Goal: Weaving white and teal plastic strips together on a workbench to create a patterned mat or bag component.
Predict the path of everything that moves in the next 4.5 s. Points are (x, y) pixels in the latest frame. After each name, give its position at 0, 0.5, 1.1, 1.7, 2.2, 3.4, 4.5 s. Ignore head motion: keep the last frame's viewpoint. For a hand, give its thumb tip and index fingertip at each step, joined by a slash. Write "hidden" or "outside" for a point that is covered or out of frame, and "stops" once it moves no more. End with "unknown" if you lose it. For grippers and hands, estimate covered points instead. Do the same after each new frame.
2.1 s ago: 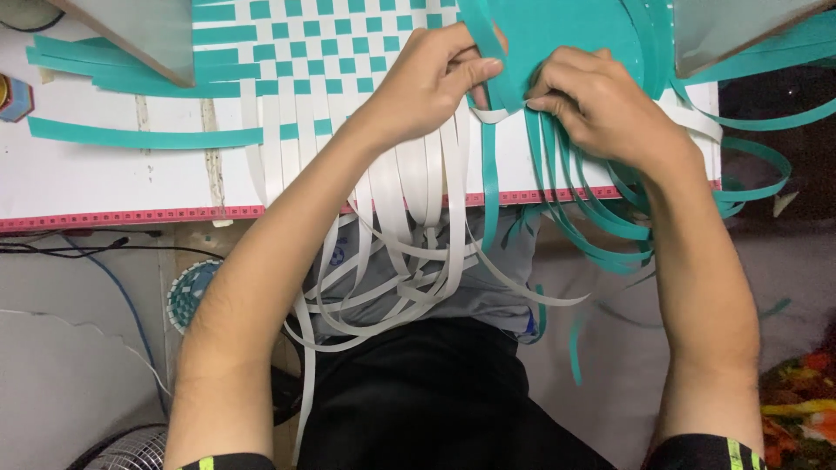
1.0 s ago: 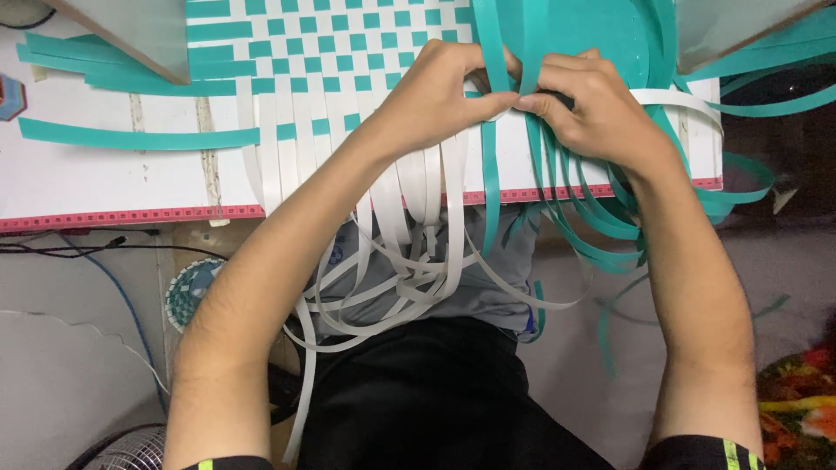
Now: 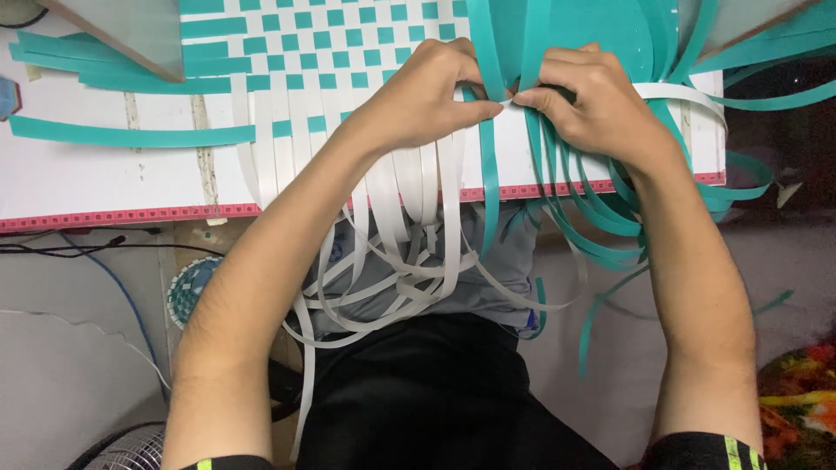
white plastic strip: (490, 278) (490, 278) (490, 278) (490, 278) (490, 278) (534, 234) (535, 267)
left hand: (502, 109)/(503, 110) (506, 101)/(491, 104) (498, 106)/(497, 112) (497, 111)/(487, 109) (498, 104)/(484, 104) (495, 196)/(478, 182) (511, 65)/(486, 76)
right hand: (518, 93)/(526, 105) (511, 107)/(520, 104) (515, 104)/(529, 114) (507, 107)/(545, 125) (504, 107)/(538, 121) (509, 108)/(556, 123) (505, 109)/(552, 121)

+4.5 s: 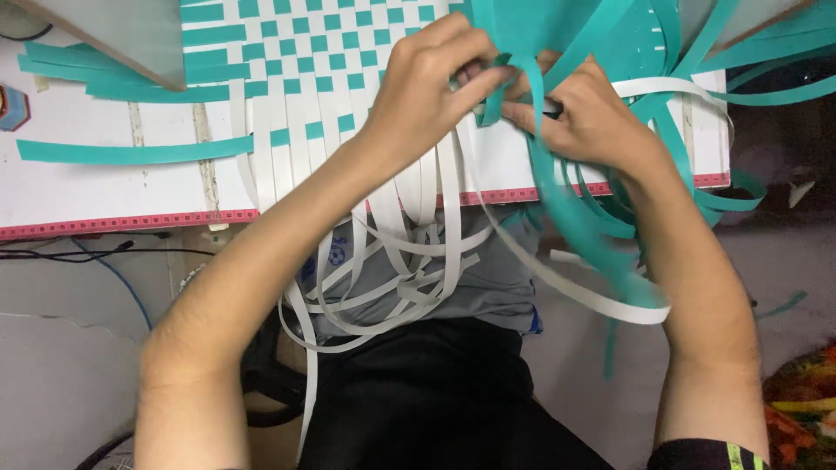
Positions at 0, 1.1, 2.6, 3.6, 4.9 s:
teal and white woven mat: (389, 59) (377, 57) (380, 57) (373, 59) (372, 63)
white plastic strip: (536, 268) (506, 268) (632, 160) (665, 88) (690, 100)
left hand: (508, 65)/(483, 76) (502, 45)/(494, 40) (492, 113)/(484, 108) (488, 82)/(459, 92) (496, 98)/(459, 126)
right hand: (506, 109)/(553, 120) (506, 110)/(516, 109) (511, 106)/(503, 107) (510, 97)/(504, 92) (506, 107)/(511, 112)

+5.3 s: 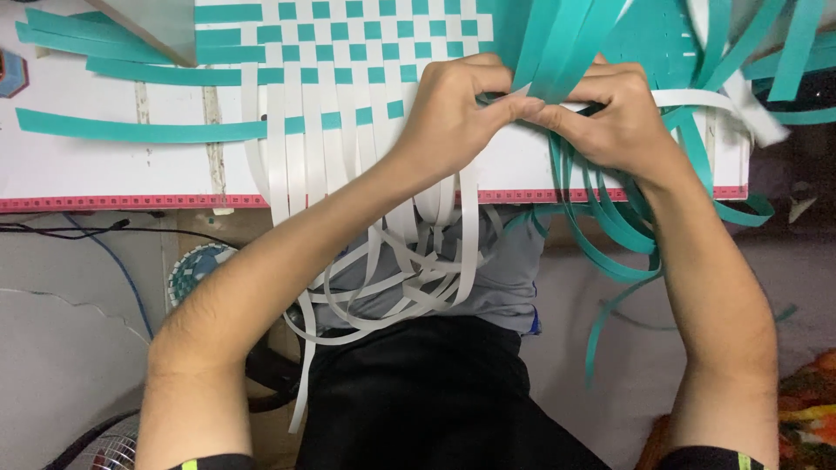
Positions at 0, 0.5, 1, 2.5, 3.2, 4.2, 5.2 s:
white plastic strip: (738, 91) (673, 33) (623, 19) (648, 77) (655, 142) (721, 116) (756, 66)
left hand: (538, 97)/(503, 119) (540, 99)/(522, 122) (537, 106)/(497, 125) (539, 91)/(522, 58) (538, 96)/(484, 100) (537, 97)/(478, 99) (536, 81)/(476, 82)
right hand: (528, 106)/(539, 119) (560, 81)/(570, 111) (551, 83)/(561, 113) (592, 72)/(579, 66) (606, 122)/(608, 143) (553, 114)/(595, 139) (587, 110)/(600, 105)

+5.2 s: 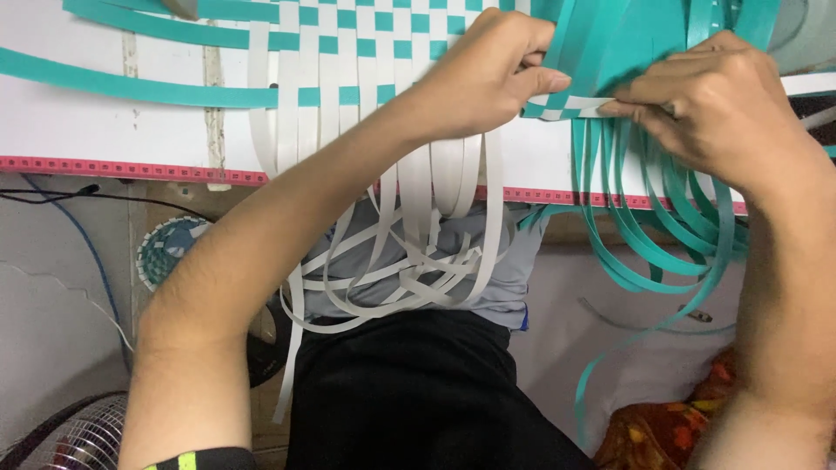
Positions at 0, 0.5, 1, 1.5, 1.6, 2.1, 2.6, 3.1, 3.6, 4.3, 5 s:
teal and white woven mat: (413, 39) (409, 40) (417, 41) (415, 43) (413, 42) (414, 43) (413, 34) (427, 27) stops
white plastic strip: (797, 85) (783, 85) (760, 87) (761, 85) (762, 85) (745, 87) (770, 91) (797, 93) (789, 96) (779, 99) (780, 99)
white plastic strip: (494, 215) (494, 215) (494, 215) (494, 215) (494, 215) (494, 215) (494, 215) (495, 213) (559, 137) (517, 86) (611, 5)
left hand: (573, 77)/(515, 71) (568, 78)/(514, 71) (567, 81)/(509, 75) (565, 73)/(509, 73) (564, 73)/(509, 74) (562, 75)/(526, 93) (531, 79)/(537, 71) (481, 118)/(479, 120) (511, 59)/(498, 65) (536, 48)/(529, 82) (545, 72)/(552, 66)
right hand: (615, 112)/(629, 108) (617, 111)/(624, 107) (568, 118)/(611, 129) (578, 112)/(623, 121) (577, 113)/(615, 104) (542, 104)/(608, 115) (539, 109)/(571, 116) (540, 107)/(623, 109) (550, 100)/(620, 112) (539, 111)/(607, 128) (541, 106)/(594, 134)

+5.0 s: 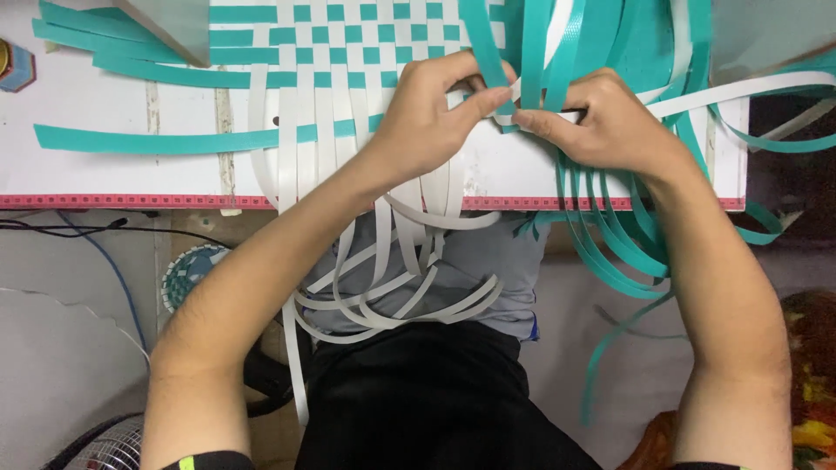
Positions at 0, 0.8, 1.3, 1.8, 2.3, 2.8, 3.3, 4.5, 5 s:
white plastic strip: (705, 97) (714, 98) (734, 101) (700, 122) (700, 122) (700, 122) (700, 122) (700, 122) (592, 148)
white plastic strip: (559, 26) (587, 49) (591, 45) (613, 30) (622, 23) (553, 82) (614, 49) (684, 104) (673, 149)
left hand: (511, 88)/(519, 82) (507, 87)/(517, 92) (526, 81)/(528, 29) (522, 78)/(503, 61) (527, 86)/(476, 95) (531, 91)/(480, 100) (534, 96)/(490, 108) (563, 99)/(494, 120) (557, 97)/(478, 107)
right hand: (517, 119)/(570, 141) (522, 113)/(582, 136) (523, 117)/(573, 134) (545, 116)/(572, 76) (561, 100)/(579, 134) (573, 83)/(593, 124) (534, 106)/(563, 142) (612, 94)/(606, 91) (617, 136)/(608, 123)

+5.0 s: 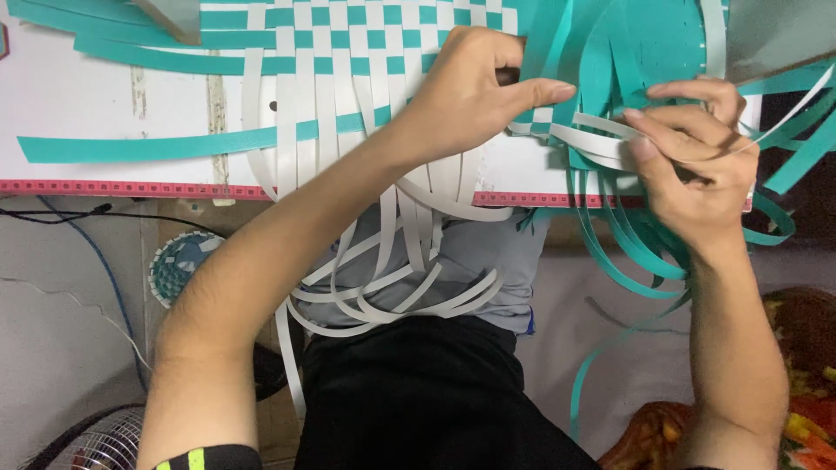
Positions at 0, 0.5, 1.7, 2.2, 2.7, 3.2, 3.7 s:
teal and white woven mat: (408, 55) (403, 53) (423, 54) (436, 53) (441, 49) (423, 54) (419, 50)
white plastic strip: (607, 146) (622, 140) (703, 193) (725, 193) (752, 153) stops
white plastic strip: (692, 150) (627, 91) (705, 163) (776, 102) (740, 115) (746, 105) (770, 123)
left hand: (574, 91)/(491, 99) (568, 92)/(481, 85) (575, 98)/(488, 89) (578, 101)/(488, 93) (589, 104)/(519, 123) (588, 101)/(497, 87) (589, 97)/(500, 63)
right hand: (634, 134)/(625, 121) (674, 141)/(670, 123) (787, 207)/(805, 216) outside (708, 196)/(770, 130) (559, 122)/(600, 87) (550, 141)/(610, 143)

